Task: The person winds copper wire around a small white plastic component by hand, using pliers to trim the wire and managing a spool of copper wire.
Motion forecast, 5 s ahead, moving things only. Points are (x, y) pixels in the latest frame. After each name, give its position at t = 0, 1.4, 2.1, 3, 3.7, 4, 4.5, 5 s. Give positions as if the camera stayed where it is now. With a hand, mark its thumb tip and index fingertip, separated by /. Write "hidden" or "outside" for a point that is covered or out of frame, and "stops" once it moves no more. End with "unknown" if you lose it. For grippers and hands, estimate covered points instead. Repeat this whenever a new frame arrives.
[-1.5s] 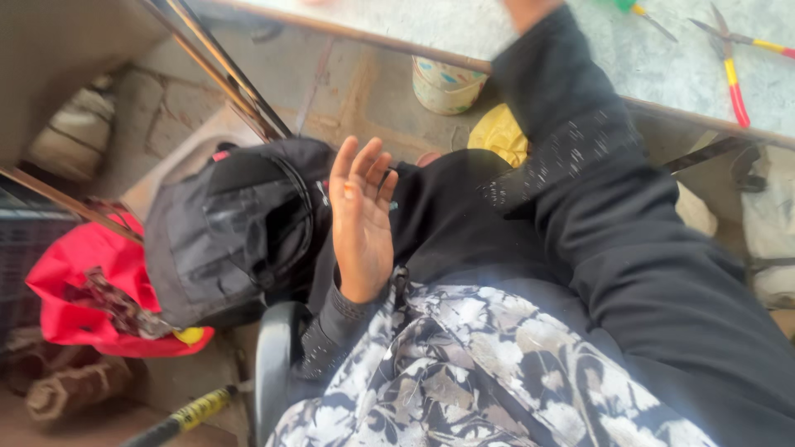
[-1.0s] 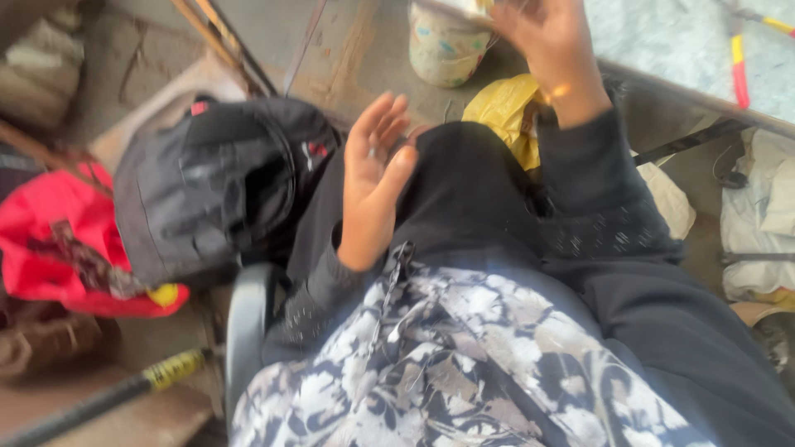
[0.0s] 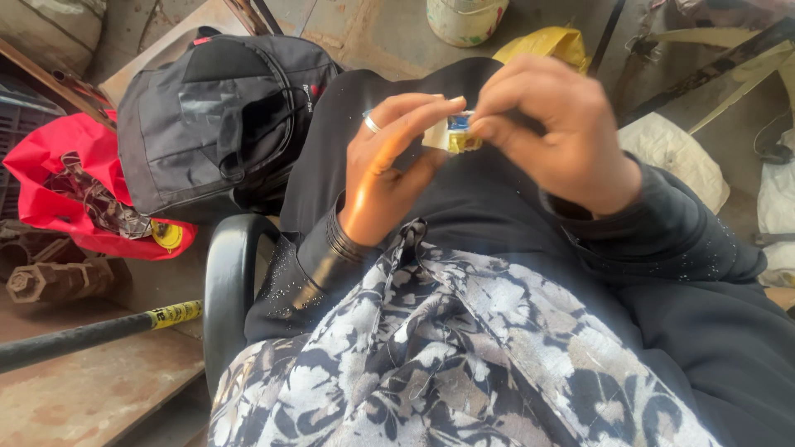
white plastic bobbin with blue tape: (458, 122) (591, 11) (453, 72) (529, 19) (530, 26) (539, 22) (489, 22) outside
white plastic bobbin with yellow tape: (455, 140) (472, 200) hidden (515, 22) (517, 29) (526, 24) (470, 15) outside
left hand: (440, 151)/(452, 101) (482, 212)/(473, 157) (433, 36)/(452, 17) outside outside (32, 38)/outside (18, 92)/outside (352, 28)/outside
right hand: (470, 125)/(483, 113) (565, 16)/(563, 15) (451, 40)/(448, 50) outside/(515, 10) outside/(515, 15) outside/(523, 6) outside outside

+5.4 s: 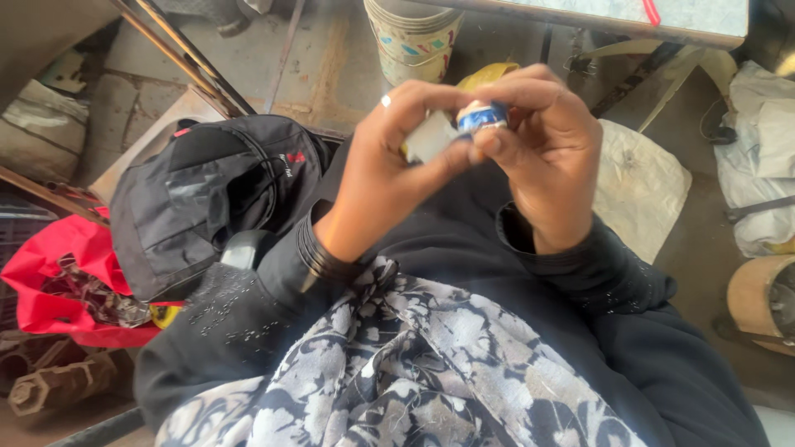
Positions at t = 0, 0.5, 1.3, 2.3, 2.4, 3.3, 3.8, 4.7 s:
white plastic bobbin with blue tape: (482, 118) (461, 176) (261, 92) (440, 165) (444, 163) (420, 165) (425, 170) (414, 147)
white plastic bobbin with yellow tape: (429, 138) (420, 170) (286, 132) (411, 192) (411, 193) (408, 203) (411, 203) (413, 194)
short piece of blue tape: hidden (461, 191) (412, 213) (491, 115) (495, 115) (509, 144) (492, 157) (480, 134)
left hand: (475, 159)/(464, 102) (442, 157)/(468, 138) (267, 108)/(290, 97) (456, 194)/(443, 172) (458, 196)/(450, 177) (376, 166)/(416, 172) (383, 166)/(421, 172) (401, 169)/(422, 153)
right hand: (487, 138)/(487, 100) (489, 176)/(485, 149) (448, 219)/(452, 210) (455, 151)/(457, 139) (460, 151)/(461, 140) (455, 176)/(463, 153) (460, 182)/(466, 176) (442, 154)/(443, 140)

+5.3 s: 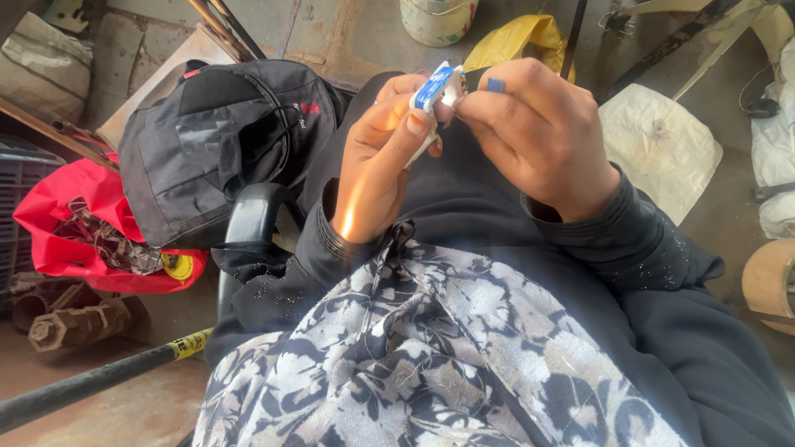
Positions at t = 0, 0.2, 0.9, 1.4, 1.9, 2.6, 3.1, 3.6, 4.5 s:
white plastic bobbin with blue tape: (437, 92) (441, 92) (442, 102) (449, 95) (447, 96) (456, 107) (449, 150) (431, 127) (435, 140)
white plastic bobbin with yellow tape: (422, 144) (423, 144) (403, 144) (401, 139) (398, 143) (422, 149) (405, 156) (389, 145) (391, 146)
short piece of blue tape: (494, 86) (506, 77) (505, 79) (514, 98) (525, 90) (496, 107) (491, 97) (498, 96) (495, 86)
left hand: (416, 114)/(446, 117) (416, 112)/(448, 112) (430, 133)/(449, 102) (438, 135)/(449, 109) (427, 133)/(448, 109) (430, 132)/(454, 111) (451, 172)/(455, 134) (437, 150)/(435, 122) (428, 152)/(443, 121)
right hand: (474, 111)/(467, 99) (467, 106)/(472, 101) (465, 111)/(464, 78) (463, 112)/(472, 99) (467, 111)/(482, 106) (469, 127)/(479, 121) (480, 160)/(486, 139) (457, 152)/(468, 135) (459, 152)/(468, 135)

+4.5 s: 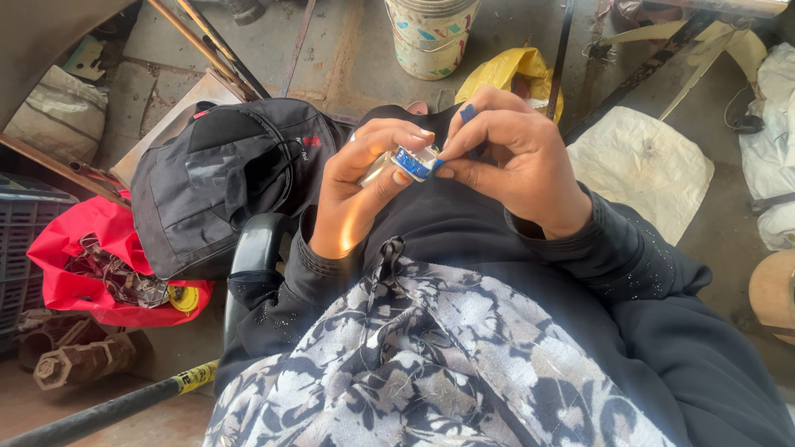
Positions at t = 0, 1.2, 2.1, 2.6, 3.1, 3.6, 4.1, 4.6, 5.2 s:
white plastic bobbin with blue tape: (416, 163) (425, 145) (394, 145) (407, 148) (402, 149) (376, 128) (362, 130) (379, 163) (398, 173)
white plastic bobbin with yellow tape: (376, 169) (385, 161) (407, 176) (414, 180) (376, 163) (395, 162) (410, 134) hidden hidden
short piece of blue tape: (467, 113) (464, 93) hidden hidden hidden hidden (519, 130) stops
left hand: (410, 174)/(422, 145) (408, 153)/(411, 132) (392, 136)/(426, 139) (412, 146)/(435, 148) (407, 145)/(403, 132) (384, 127)/(402, 122) (355, 131)/(370, 113) (380, 157)/(381, 138) (403, 179)/(417, 159)
right hand: (440, 172)/(446, 157) (464, 136)/(448, 117) (435, 147)/(427, 118) (417, 159)/(412, 137) (423, 155)/(421, 146) (424, 147)/(429, 129) (409, 155)/(418, 114) unknown

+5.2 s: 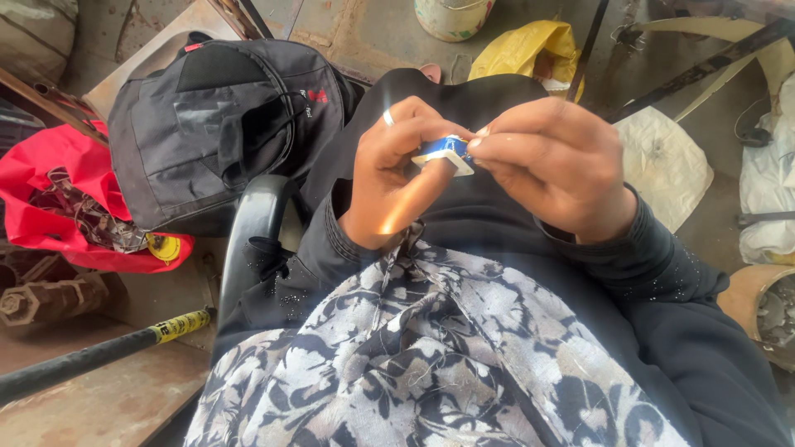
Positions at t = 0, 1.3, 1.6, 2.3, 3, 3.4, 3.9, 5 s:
white plastic bobbin with blue tape: (445, 154) (454, 138) (439, 124) (426, 109) (442, 124) (436, 126) (430, 141) (425, 157)
left hand: (445, 160)/(467, 140) (439, 133)/(455, 119) (427, 121)/(443, 104) (412, 104)/(434, 75) (427, 124)/(436, 98) (420, 121)/(440, 95) (416, 137)/(427, 118) (424, 159)/(416, 132)
right hand: (479, 154)/(479, 142) (486, 150)/(491, 128) (469, 156)/(477, 146) (519, 87)/(513, 56) (470, 140)/(479, 134) (475, 134)/(485, 125) (470, 152)/(465, 142) (469, 163)/(469, 151)

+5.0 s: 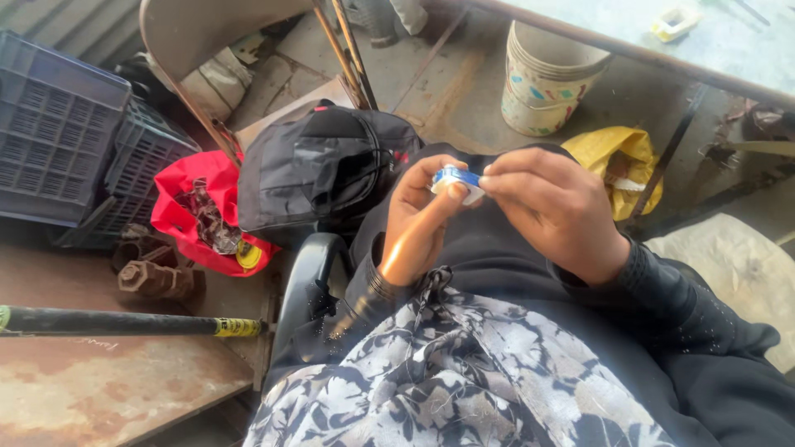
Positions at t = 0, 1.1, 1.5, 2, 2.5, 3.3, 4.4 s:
white plastic bobbin with blue tape: (457, 185) (479, 194) (496, 206) (465, 196) (474, 201) (461, 174) (476, 170)
long strip of blue tape: (470, 178) (510, 177) (529, 178) (513, 202) (518, 169) (733, 114) hidden
left hand: (458, 189)/(457, 169) (484, 208)/(481, 185) (493, 219)/(494, 203) (457, 199)/(466, 190) (468, 198)/(483, 186) (467, 190)/(463, 163) (467, 202)/(471, 154)
right hand: (490, 193)/(487, 180) (531, 173)/(539, 161) (540, 178)/(548, 169) (534, 192)/(533, 187) (586, 137)/(574, 131) (731, 115)/(701, 138) (644, 92)/(653, 64)

